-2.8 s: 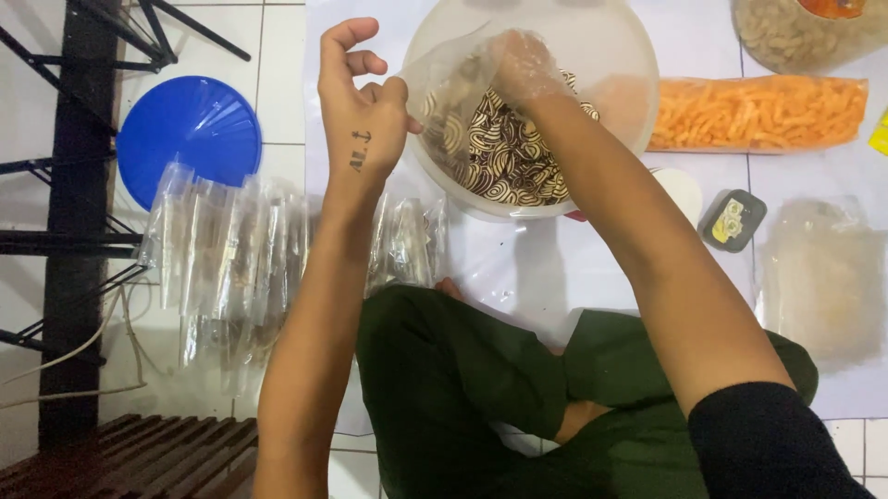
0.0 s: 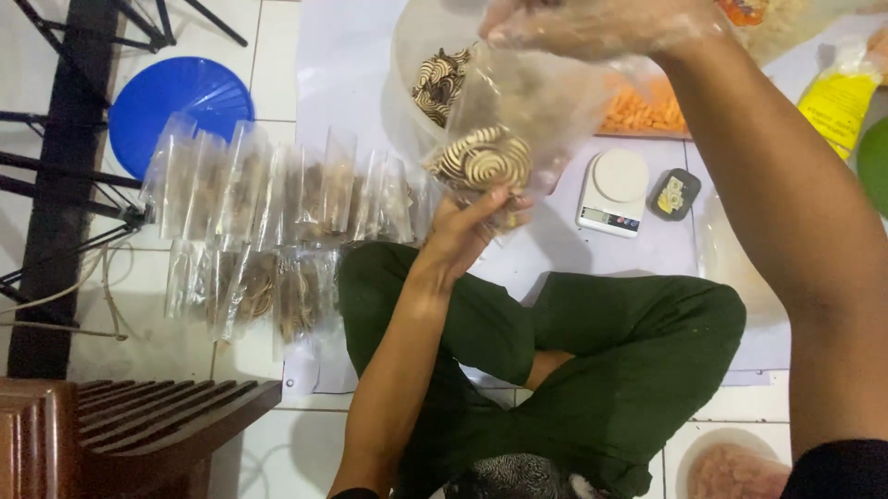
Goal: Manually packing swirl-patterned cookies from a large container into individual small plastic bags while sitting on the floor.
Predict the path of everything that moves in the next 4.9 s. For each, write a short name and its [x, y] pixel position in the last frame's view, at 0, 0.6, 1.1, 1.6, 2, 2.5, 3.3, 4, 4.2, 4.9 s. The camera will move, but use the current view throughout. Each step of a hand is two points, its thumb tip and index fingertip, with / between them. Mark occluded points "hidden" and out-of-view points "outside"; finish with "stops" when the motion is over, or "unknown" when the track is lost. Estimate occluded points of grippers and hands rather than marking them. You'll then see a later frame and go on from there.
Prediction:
clear plastic bag of swirl cookies: [499, 136] [567, 213] [557, 222] [530, 210] [520, 209] [545, 229] [584, 254] [567, 251] [541, 258] [492, 263]
handful of swirl cookies: hidden hidden hidden hidden [552, 185] [572, 201] [664, 204] [712, 195] [656, 131] [506, 85]
left hand: [500, 196]/[510, 179] [557, 229]/[561, 206] [554, 237]/[553, 212] [528, 224]/[521, 203] [509, 204]/[502, 185] [552, 229]/[539, 211] [568, 237]/[575, 212] [517, 218]/[560, 226] [490, 218]/[526, 238] [441, 233]/[466, 241]
right hand: [499, 30]/[490, 26] [651, 119]/[705, 102] [625, 246]/[616, 193] [565, 223]/[589, 187] [547, 214]/[559, 184] [577, 238]/[551, 177] [655, 222]/[643, 207] [717, 196]/[703, 183] [657, 124]/[646, 114] [504, 86]/[509, 99]

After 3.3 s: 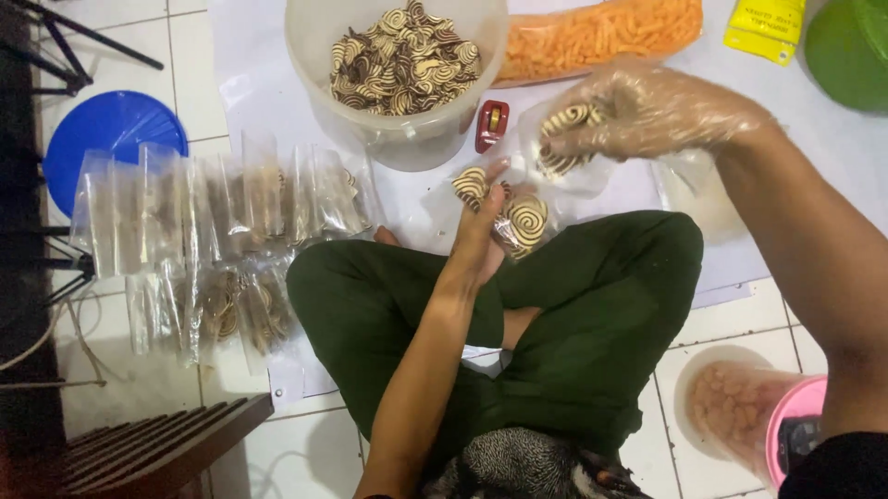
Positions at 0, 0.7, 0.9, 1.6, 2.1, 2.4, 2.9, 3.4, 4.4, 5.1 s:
clear plastic bag of swirl cookies: [520, 205] [513, 207] [490, 219] [444, 235] [461, 228] [503, 230] [545, 172] [568, 176] [544, 129] [539, 136]
handful of swirl cookies: [569, 136] [622, 116] [555, 64] [417, 53] hidden hidden hidden hidden hidden hidden
left hand: [496, 192]/[504, 165] [452, 184]/[496, 183] [426, 190]/[465, 202] [385, 216]/[412, 219] [400, 210]/[434, 207] [444, 196]/[489, 198] [508, 231]/[491, 162] [548, 199]/[530, 193] [523, 179]/[523, 157] [521, 178]/[516, 201]
right hand: [563, 156]/[551, 143] [627, 116]/[611, 106] [552, 57]/[542, 49] [414, 54]/[424, 66] [458, 54]/[464, 58] [533, 188]/[494, 137] [602, 136]/[565, 121] [620, 145]/[608, 157] [576, 154]/[580, 156] [563, 170]/[579, 178]

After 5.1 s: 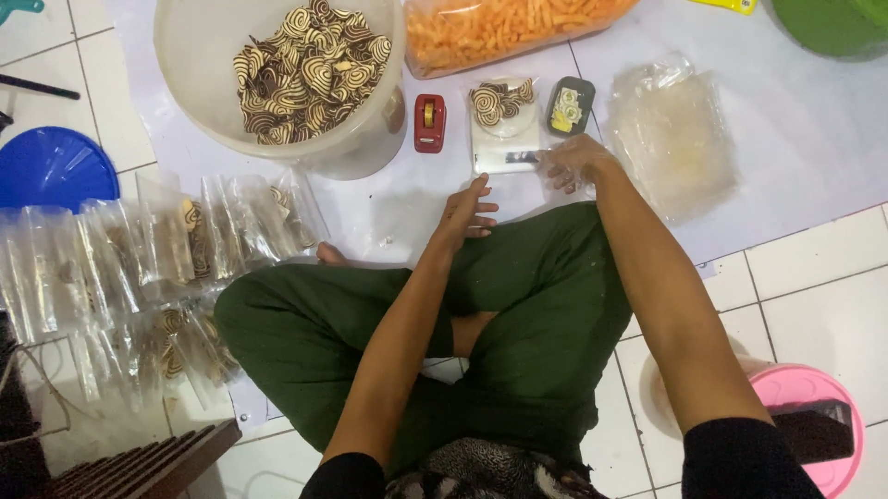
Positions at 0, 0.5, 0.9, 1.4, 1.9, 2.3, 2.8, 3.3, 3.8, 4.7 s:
clear plastic bag of swirl cookies: [505, 118] [505, 118] [501, 127] [478, 233] [414, 181] [410, 202] [394, 225] [454, 240] [494, 188] [516, 116]
single swirl cookie: hidden hidden hidden hidden hidden hidden hidden [462, 171] [520, 139] [555, 100]
left hand: [483, 173]/[486, 193] [483, 209]/[479, 215] [464, 215]/[469, 222] [420, 240]/[458, 195] [342, 208]/[369, 187] [363, 212]/[365, 204] [362, 211]/[369, 197] [408, 214]/[459, 222] [478, 236]/[490, 208] [451, 240]/[457, 234]
right hand: [533, 155]/[554, 160] [544, 140]/[550, 159] [532, 124]/[532, 128] [519, 178]/[529, 188] [494, 151]/[492, 116] [464, 191]/[456, 173] [385, 239]/[374, 212] [463, 196]/[485, 196] [527, 164]/[542, 168] [548, 102]/[559, 101]

